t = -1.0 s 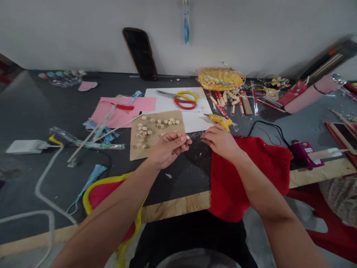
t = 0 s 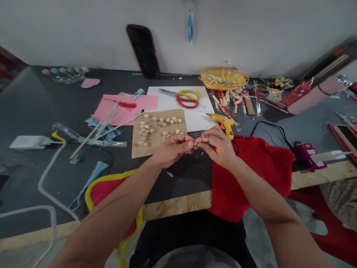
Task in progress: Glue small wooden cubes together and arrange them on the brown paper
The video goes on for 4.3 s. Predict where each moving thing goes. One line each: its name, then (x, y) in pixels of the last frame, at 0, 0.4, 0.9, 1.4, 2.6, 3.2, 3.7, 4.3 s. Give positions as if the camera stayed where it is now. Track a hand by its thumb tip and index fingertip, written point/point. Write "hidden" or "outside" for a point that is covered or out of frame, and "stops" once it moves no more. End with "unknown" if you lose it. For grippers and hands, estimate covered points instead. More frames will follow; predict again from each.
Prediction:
right hand: (199, 143)/(197, 143) (200, 144)/(199, 146) (198, 144)/(197, 147) (200, 146)/(194, 142) (196, 150)/(196, 148) (197, 149)/(197, 147) (200, 145)/(201, 140) (224, 122)/(224, 123)

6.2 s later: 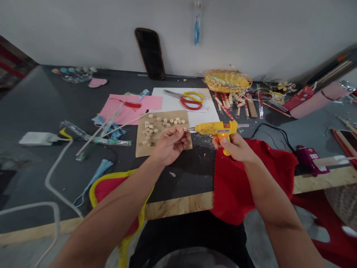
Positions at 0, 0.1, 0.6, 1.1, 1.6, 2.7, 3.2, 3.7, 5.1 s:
yellow hot glue gun: (219, 131) (219, 131) (219, 132) (218, 132) (228, 119) (228, 125) stops
small wooden cube cluster: (185, 130) (185, 130) (185, 130) (185, 130) (187, 131) (193, 137) (198, 142) (198, 144) (199, 146)
left hand: (184, 129)/(182, 134) (185, 129)/(183, 134) (186, 131)/(183, 135) (186, 131)/(184, 134) (188, 132)/(185, 135) (194, 138)/(192, 140) (199, 142)/(198, 144) (198, 142)/(198, 144) (200, 146)/(197, 148)
right hand: (222, 139)/(216, 146) (221, 140)/(217, 147) (220, 141)/(218, 147) (219, 141)/(218, 148) (232, 118)/(225, 127) (202, 148)/(202, 150) (201, 144)/(200, 146) (202, 145)/(201, 146) (200, 150)/(198, 145)

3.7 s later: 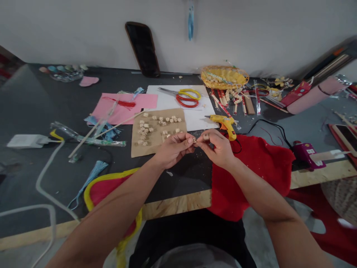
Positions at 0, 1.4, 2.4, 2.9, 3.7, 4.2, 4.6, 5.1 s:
yellow hot glue gun: (224, 123) (224, 123) (224, 123) (224, 123) (225, 123) (226, 115) (229, 121) (219, 128)
small wooden cube cluster: (195, 142) (196, 145) (196, 144) (196, 145) (191, 137) (189, 135) (186, 133) (185, 132)
left hand: (194, 140)/(194, 142) (196, 144)/(194, 147) (195, 143)/(194, 147) (195, 144)/(195, 147) (192, 138)/(191, 139) (189, 136)/(188, 137) (186, 134)/(186, 136) (185, 134)/(184, 136)
right hand: (199, 143)/(198, 144) (196, 148)/(194, 144) (197, 147)/(195, 144) (196, 148)/(195, 145) (228, 125)/(232, 128) (229, 122)/(231, 125) (230, 126)/(223, 124) (224, 130)/(215, 130)

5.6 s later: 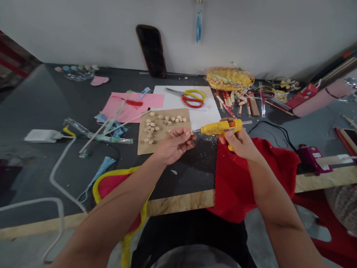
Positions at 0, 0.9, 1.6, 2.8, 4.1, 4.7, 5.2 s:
yellow hot glue gun: (224, 130) (224, 130) (223, 120) stops
small wooden cube cluster: (191, 132) (191, 131) (193, 133) (199, 139) (200, 143) stops
left hand: (192, 135)/(190, 137) (191, 133)/(189, 136) (194, 135)/(191, 137) (198, 140)/(197, 141) (199, 143)/(197, 145) stops
right hand: (227, 132)/(220, 126) (228, 131)/(221, 127) (230, 119)/(231, 118) (202, 139)/(202, 141) (203, 145)/(202, 138) (201, 147)/(201, 143) (201, 148)/(200, 144)

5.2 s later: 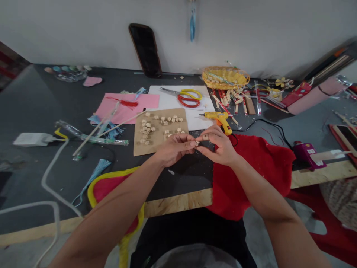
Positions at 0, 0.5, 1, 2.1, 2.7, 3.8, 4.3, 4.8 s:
yellow hot glue gun: (219, 118) (219, 118) (219, 118) (228, 112) (215, 123) (213, 125) (217, 113) (220, 115)
small wooden cube cluster: (197, 143) (197, 144) (194, 137) (181, 126) (182, 126) (182, 125) (183, 127) (187, 130)
left hand: (197, 144)/(195, 145) (197, 146)/(194, 146) (193, 137)/(192, 139) (181, 128)/(179, 131) (180, 128)/(177, 131) (181, 127)/(178, 132) (182, 128)/(179, 131) (187, 132)/(185, 135)
right hand: (198, 147)/(196, 143) (197, 147)/(196, 144) (226, 122)/(228, 120) (223, 132)/(221, 122) (219, 133)/(215, 137) (219, 134)/(214, 136) (222, 114)/(221, 117) (210, 132)/(209, 132)

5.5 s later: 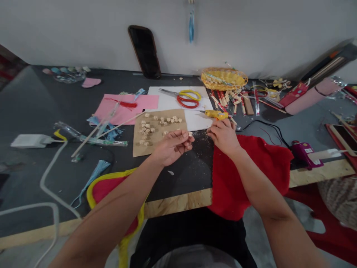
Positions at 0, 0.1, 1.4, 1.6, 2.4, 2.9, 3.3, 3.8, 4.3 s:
small wooden cube cluster: (190, 134) (191, 134) (194, 138) (194, 138) (195, 141) (195, 141) (197, 141) (194, 140) (193, 137)
left hand: (190, 135)/(188, 136) (191, 135)/(188, 137) (194, 139)/(193, 141) (194, 139)/(193, 141) (195, 141)/(193, 143) (196, 141)/(193, 143) (196, 142)/(195, 142) (195, 141)/(195, 140) (194, 139)/(194, 139)
right hand: (209, 133)/(209, 134) (208, 133)/(208, 134) (199, 138)/(198, 140) (199, 139)/(199, 138) (196, 143)/(193, 141) (195, 145)/(194, 141) (197, 142)/(194, 141) (212, 133)/(208, 124) (233, 131)/(225, 131)

